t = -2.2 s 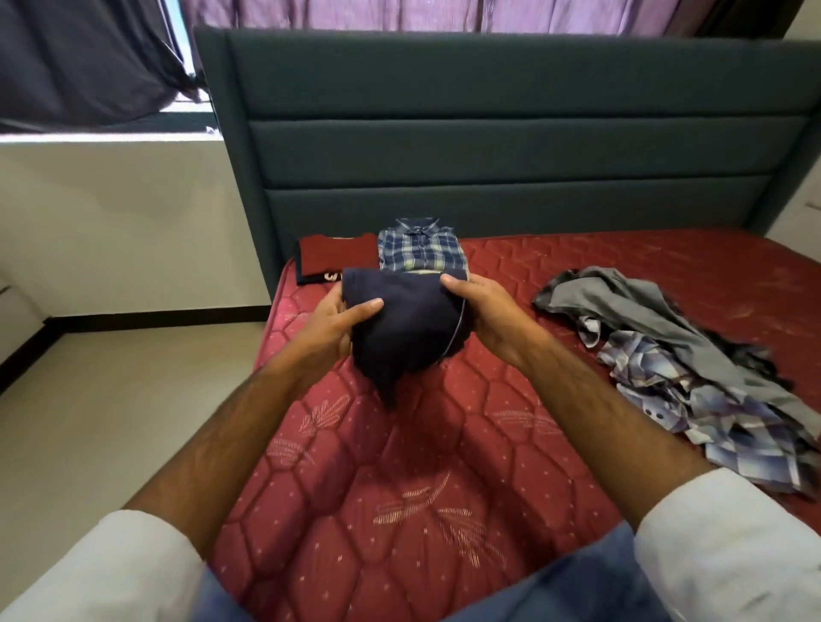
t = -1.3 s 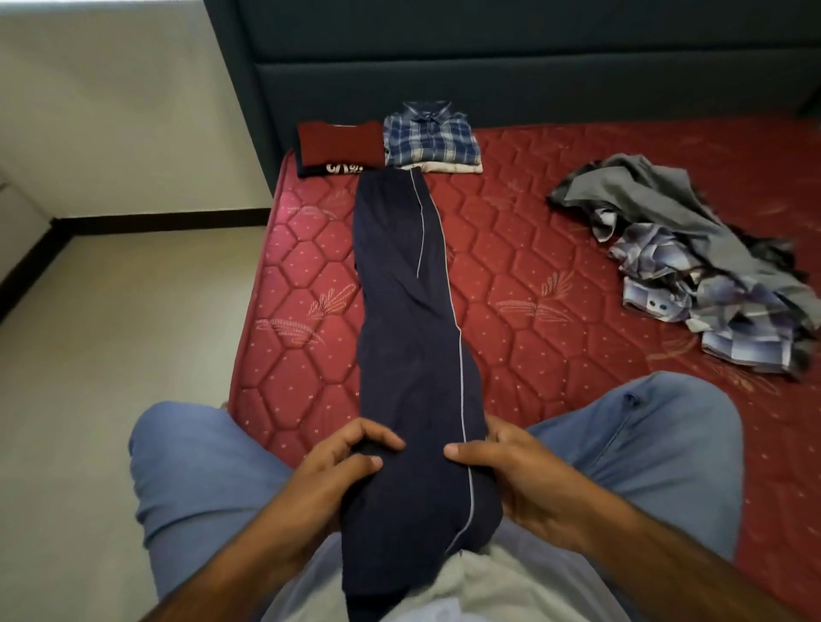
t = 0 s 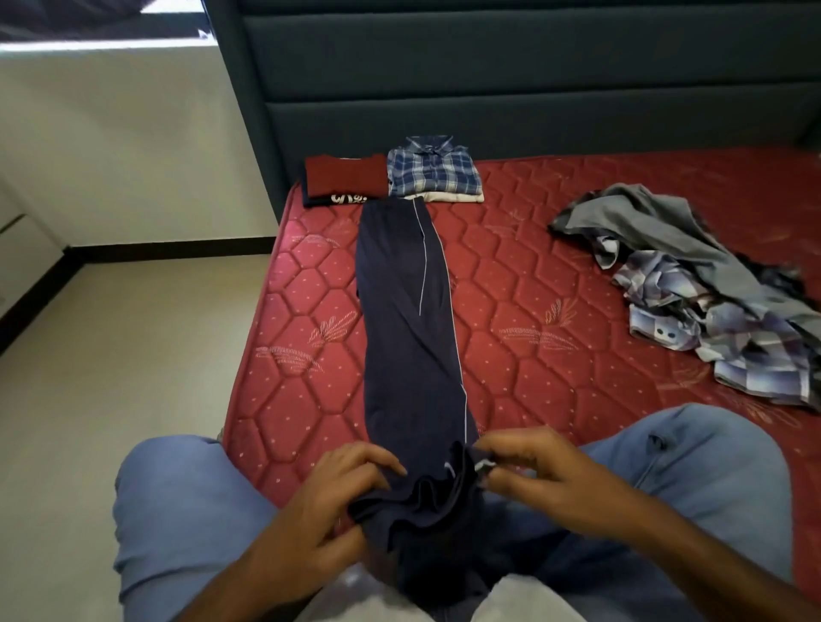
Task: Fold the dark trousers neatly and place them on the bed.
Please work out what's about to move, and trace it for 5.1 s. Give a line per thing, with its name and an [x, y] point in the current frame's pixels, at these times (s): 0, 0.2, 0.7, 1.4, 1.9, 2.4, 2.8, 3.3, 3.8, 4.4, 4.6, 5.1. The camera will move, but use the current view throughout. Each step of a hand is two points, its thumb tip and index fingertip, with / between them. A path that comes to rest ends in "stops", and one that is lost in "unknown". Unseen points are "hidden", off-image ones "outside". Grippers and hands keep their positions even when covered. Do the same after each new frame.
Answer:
navy trousers with white piping: [414, 378] [411, 326] [408, 314] [407, 303] [406, 309] [406, 358] [401, 312] [406, 318] [404, 313] stops
left hand: [378, 515]/[392, 503] [391, 393]/[395, 384] [383, 308]/[384, 304] [393, 434]/[404, 391] [374, 419]/[396, 389] [360, 438]/[370, 448] [355, 268]/[359, 266] [374, 247]/[368, 248] [377, 279]/[353, 276] [380, 242]/[363, 254] [372, 244]/[361, 249] [372, 244]/[358, 261]
right hand: [470, 481]/[475, 477] [460, 366]/[453, 367] [434, 306]/[433, 310] [445, 429]/[423, 384] [457, 403]/[427, 377] [481, 435]/[454, 446] [441, 262]/[419, 262] [428, 244]/[426, 241] [427, 273]/[449, 275] [425, 240]/[435, 246] [428, 242]/[439, 242] [421, 239]/[434, 252]

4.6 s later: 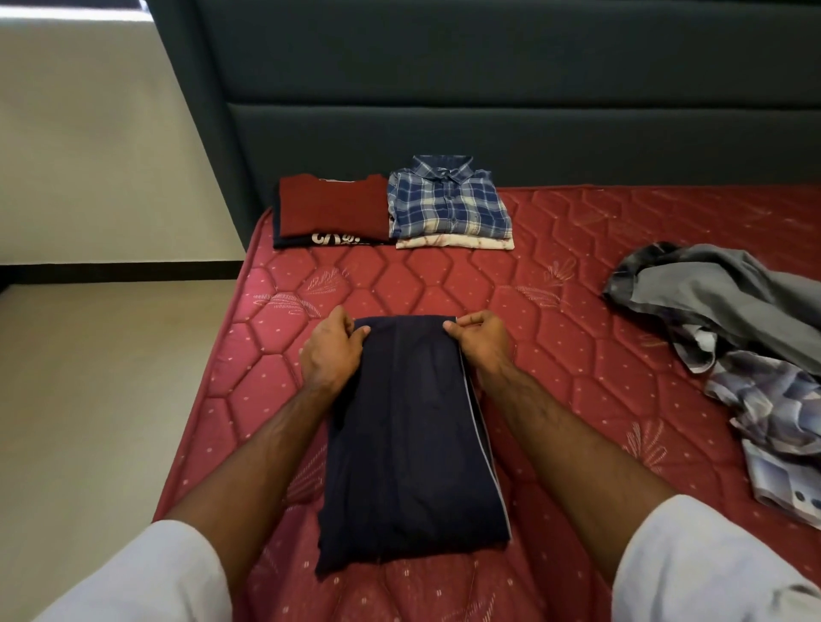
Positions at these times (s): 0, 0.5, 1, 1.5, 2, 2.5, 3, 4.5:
navy trousers with white piping: [410, 439] [409, 436] [411, 435] [415, 439] [415, 453] [411, 443] [409, 448] [299, 303]
left hand: [364, 327]/[348, 336] [364, 331]/[343, 356] [366, 480]/[331, 500] [349, 528]/[314, 541] [336, 563]/[309, 563] [399, 419]/[386, 379] [383, 418]/[332, 389] [282, 345]/[269, 317]
right hand: [445, 324]/[460, 324] [437, 328]/[453, 341] [466, 489]/[471, 484] [493, 501]/[512, 515] [498, 523]/[513, 514] [411, 427]/[417, 382] [429, 399]/[471, 372] [354, 359]/[351, 333]

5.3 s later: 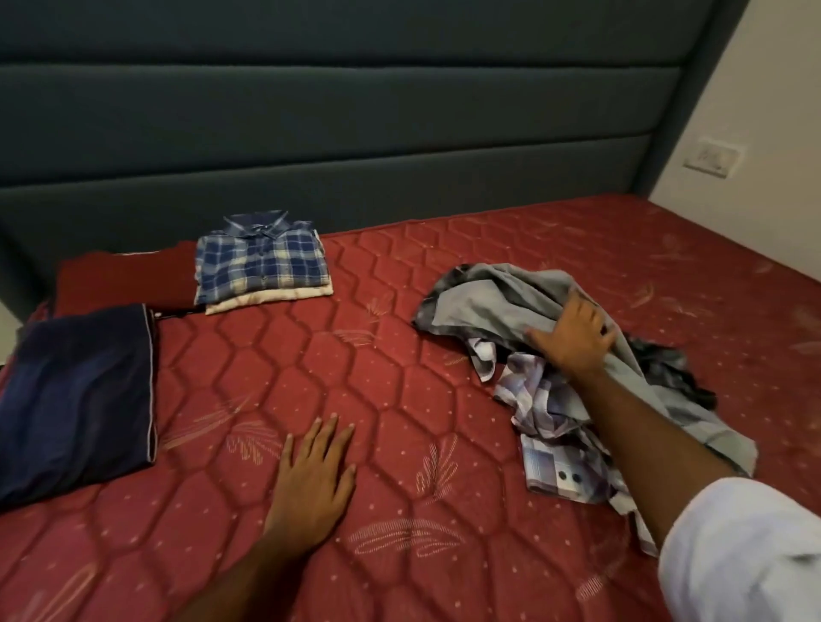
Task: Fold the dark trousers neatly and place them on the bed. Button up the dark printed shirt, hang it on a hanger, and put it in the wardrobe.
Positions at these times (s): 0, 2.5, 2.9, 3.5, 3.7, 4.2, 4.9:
dark printed shirt: [577, 340] hidden [327, 485] [183, 197] [217, 258] [314, 381] [325, 401]
purple and white plaid shirt: [558, 430] [581, 403] hidden hidden hidden hidden hidden
right hand: [528, 330]/[575, 299] [567, 465]/[571, 444] [285, 416]/[307, 397] unknown

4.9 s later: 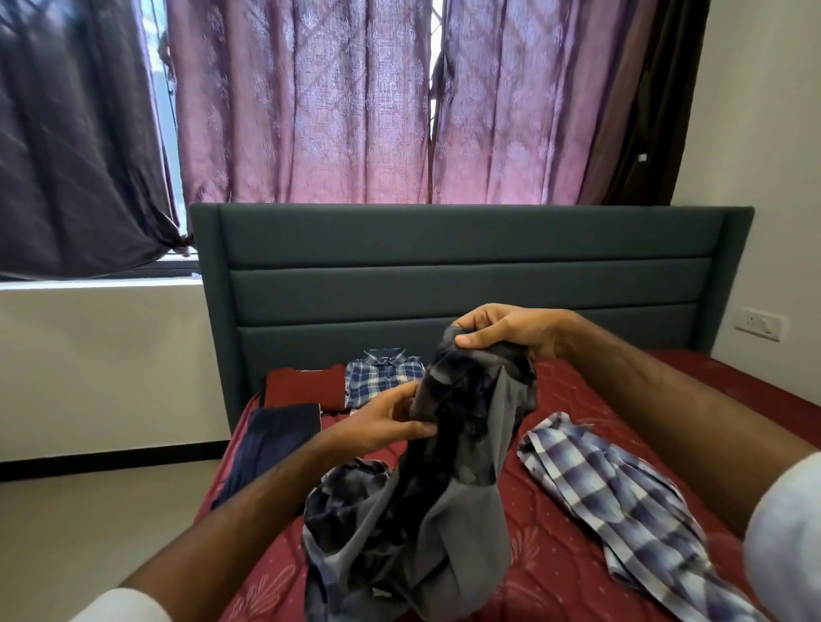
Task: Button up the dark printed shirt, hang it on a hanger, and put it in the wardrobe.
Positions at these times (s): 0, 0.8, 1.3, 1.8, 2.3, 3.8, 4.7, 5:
dark printed shirt: [430, 494] [448, 524] [430, 489] [392, 473] [390, 468] [363, 381] [416, 321] [380, 317]
left hand: [433, 430]/[440, 400] [446, 462]/[451, 439] [391, 351]/[381, 351] [385, 288]/[372, 284] [345, 304]/[364, 293] [303, 210]/[302, 217] [306, 118]/[291, 114] [304, 92]/[275, 85]
right hand: [455, 348]/[446, 357] [504, 391]/[474, 372] [507, 381]/[509, 388] [416, 374]/[416, 358] [433, 339]/[434, 341] [430, 242]/[433, 235] [493, 152]/[480, 165] [410, 168]/[402, 168]

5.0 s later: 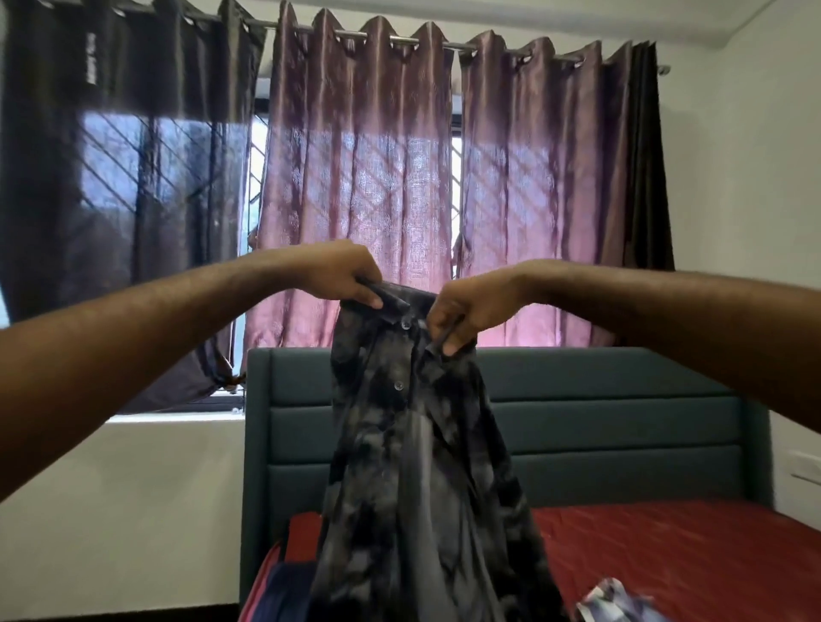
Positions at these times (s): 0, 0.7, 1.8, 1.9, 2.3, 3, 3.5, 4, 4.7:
dark printed shirt: [430, 475] [413, 453] [446, 449] [454, 445] [465, 439] [449, 454] [453, 583] outside outside
left hand: [378, 304]/[359, 300] [381, 305]/[366, 305] [421, 404]/[422, 372] [428, 381]/[423, 381] [399, 289]/[391, 289] [376, 313]/[400, 305] [375, 464]/[396, 449] [363, 570]/[362, 561] outside/[460, 608]
right hand: [453, 355]/[446, 355] [417, 315]/[415, 293] [461, 285]/[471, 288] [489, 286]/[492, 286] [531, 258]/[518, 251] [554, 274]/[539, 283] [497, 439]/[499, 438] [454, 541]/[448, 531] [526, 610]/[534, 614]

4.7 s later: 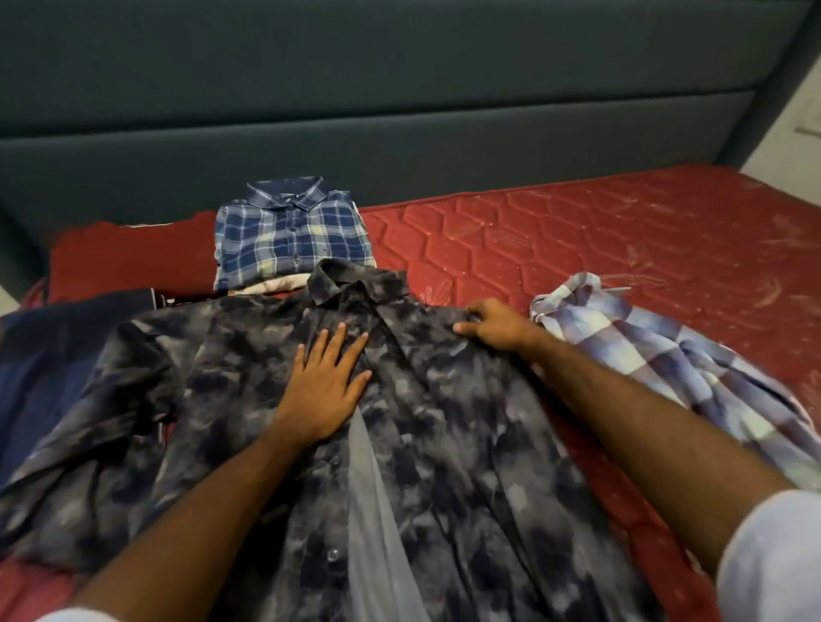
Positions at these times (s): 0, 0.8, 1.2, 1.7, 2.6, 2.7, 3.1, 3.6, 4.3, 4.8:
dark printed shirt: [372, 449] [374, 471] [360, 546] outside outside outside outside outside outside outside
left hand: [368, 371]/[362, 333] [370, 370]/[361, 331] [440, 503]/[399, 443] outside/[447, 608] outside outside outside outside outside outside
right hand: [459, 323]/[469, 326] [552, 335]/[557, 310] [537, 597]/[540, 542] outside/[607, 620] outside outside outside outside outside outside

